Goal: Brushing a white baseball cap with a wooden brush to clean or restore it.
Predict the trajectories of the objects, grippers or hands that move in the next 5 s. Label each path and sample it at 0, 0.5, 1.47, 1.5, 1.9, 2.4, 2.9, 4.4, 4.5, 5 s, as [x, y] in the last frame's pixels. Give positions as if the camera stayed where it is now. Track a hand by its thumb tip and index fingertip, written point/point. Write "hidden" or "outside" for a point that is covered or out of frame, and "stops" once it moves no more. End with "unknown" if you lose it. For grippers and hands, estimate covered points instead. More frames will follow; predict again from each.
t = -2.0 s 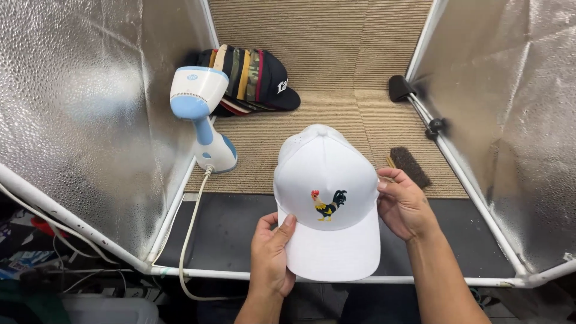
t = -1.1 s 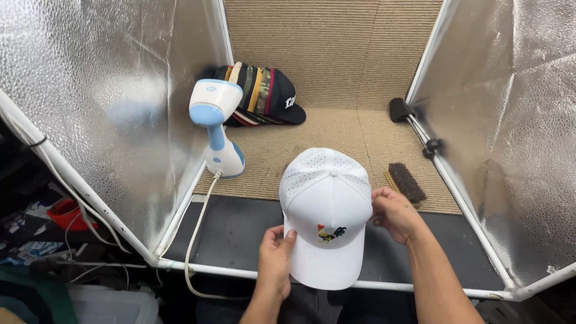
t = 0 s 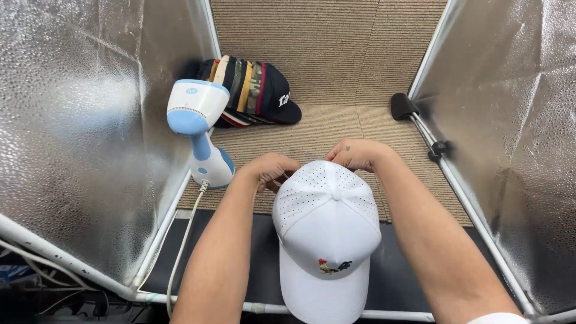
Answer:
wooden brush with dark bristles: [411, 192] [411, 192] [411, 192] [411, 192] [411, 192] [411, 192] [411, 192] [421, 178] [419, 171] [325, 210]
left hand: [307, 174]/[301, 177] [304, 181]/[302, 182] [278, 202]/[281, 202] [278, 202]/[282, 202] [275, 201]/[280, 211] [279, 197]/[281, 204] [268, 275]/[256, 270] [314, 300]/[307, 289] stops
right hand: [323, 175]/[318, 171] [322, 178]/[312, 176] [368, 211]/[365, 202] [368, 210]/[365, 201] [369, 210]/[371, 204] [365, 209]/[371, 202] [381, 201]/[380, 192] [407, 176]/[420, 173] [408, 172]/[415, 166] [336, 233]/[328, 211]

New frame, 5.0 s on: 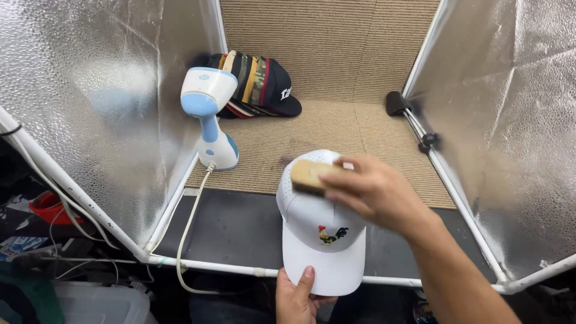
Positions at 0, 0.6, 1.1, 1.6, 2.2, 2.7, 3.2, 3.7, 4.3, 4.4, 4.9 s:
wooden brush with dark bristles: [321, 178] [311, 168] [340, 143] [358, 166] [381, 194] [375, 206] [353, 153] [375, 183] [378, 202] [382, 209] [380, 183]
left hand: [309, 266]/[302, 260] [308, 268]/[301, 261] [306, 266]/[301, 259] [306, 266]/[303, 259] [308, 263]/[303, 257] [306, 263]/[303, 259] [307, 264]/[303, 260] [308, 263]/[302, 254] [306, 259]/[301, 254] [307, 262]/[303, 257] [310, 264]/[276, 250]
right hand: [331, 197]/[324, 179] [323, 180]/[313, 169] [344, 139]/[340, 130] [350, 163]/[346, 167] [394, 187]/[390, 175] [381, 201]/[379, 199] [359, 152]/[360, 144] [345, 170]/[350, 179] [389, 198]/[388, 192] [393, 219]/[396, 206] [385, 203]/[396, 178]

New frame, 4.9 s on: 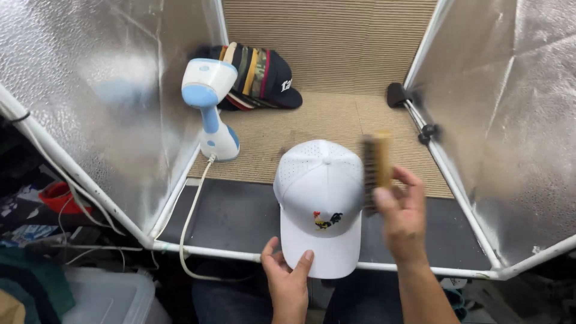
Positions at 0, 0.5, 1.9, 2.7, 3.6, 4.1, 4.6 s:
wooden brush with dark bristles: [376, 174] [327, 161] [295, 155] [328, 178] [331, 154] [273, 160] [271, 184]
left hand: [307, 252]/[275, 240] [341, 170]/[313, 142] [290, 157]/[290, 148] [335, 197]/[332, 175] [335, 167]/[335, 154] [275, 170]/[273, 162] [268, 187]/[265, 195]
right hand: [380, 193]/[392, 169] [317, 214]/[341, 180] [309, 224]/[341, 188] stops

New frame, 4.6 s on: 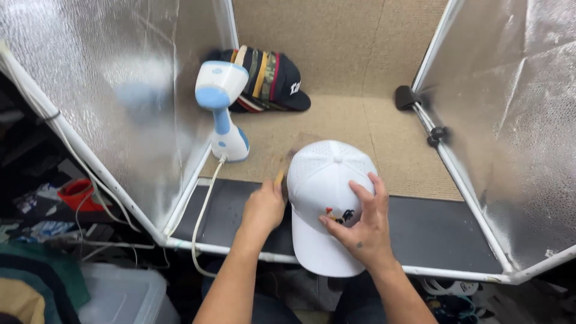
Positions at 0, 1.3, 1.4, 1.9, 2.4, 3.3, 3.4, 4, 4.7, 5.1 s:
wooden brush with dark bristles: [281, 183] [345, 141] [324, 137] [351, 145] [331, 132] [305, 174] [334, 181] [343, 137] [338, 135] [317, 145]
left hand: [279, 186]/[275, 193] [345, 142]/[343, 140] [323, 130]/[319, 139] [347, 143]/[351, 139] [329, 130]/[325, 127] [301, 196]/[299, 182] [329, 200]/[330, 186] [350, 221]/[316, 188] [355, 213]/[334, 186] [349, 217]/[335, 190]
right hand: [323, 223]/[350, 187] [324, 225]/[351, 188] [324, 225]/[350, 187] [324, 223]/[351, 186] [323, 223]/[350, 185] [338, 209]/[358, 178] [346, 207]/[371, 140] [345, 139]/[341, 136] [344, 132]/[340, 132] [323, 141]/[317, 136]

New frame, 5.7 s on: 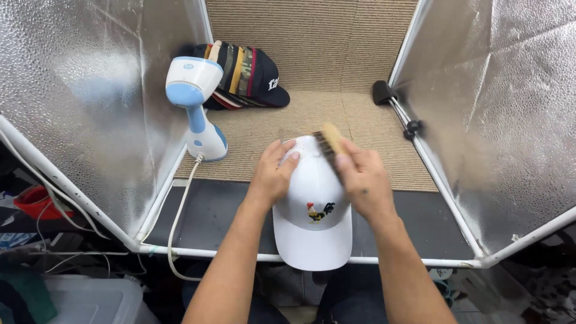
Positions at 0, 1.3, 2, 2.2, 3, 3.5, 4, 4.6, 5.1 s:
wooden brush with dark bristles: [335, 152] [325, 199] [344, 242] [385, 223] [384, 195] [318, 204] [297, 186] [271, 230] [363, 233]
right hand: [339, 157]/[340, 138] [336, 224]/[337, 196] [357, 264]/[350, 242] [386, 245]/[394, 224] [384, 214]/[397, 189] [335, 221]/[336, 192] [303, 209]/[310, 175] [275, 251]/[279, 217] [374, 257]/[374, 224]

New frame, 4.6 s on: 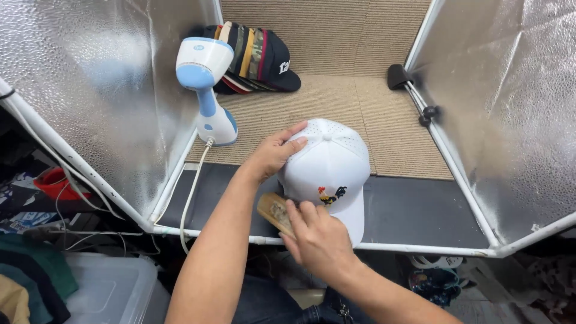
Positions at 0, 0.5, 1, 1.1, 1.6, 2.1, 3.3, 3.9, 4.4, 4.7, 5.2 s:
wooden brush with dark bristles: [280, 214] [373, 220] [312, 233] [365, 221] [387, 197] [381, 180] [318, 135] [329, 125] [342, 111] [343, 120] [338, 117]
left hand: [304, 140]/[308, 124] [305, 140]/[308, 124] [304, 138]/[304, 124] [303, 137]/[302, 122] [303, 138]/[304, 123] [290, 130]/[292, 117] [346, 196]/[346, 173] stops
right hand: [284, 235]/[289, 201] [384, 243]/[385, 211] [322, 252]/[320, 219] [373, 238]/[371, 207] [394, 214]/[390, 185] [389, 203]/[386, 177] [332, 147]/[324, 130] [343, 126]/[333, 115] [350, 104]/[344, 102] [341, 112]/[349, 128] [343, 106]/[338, 112]

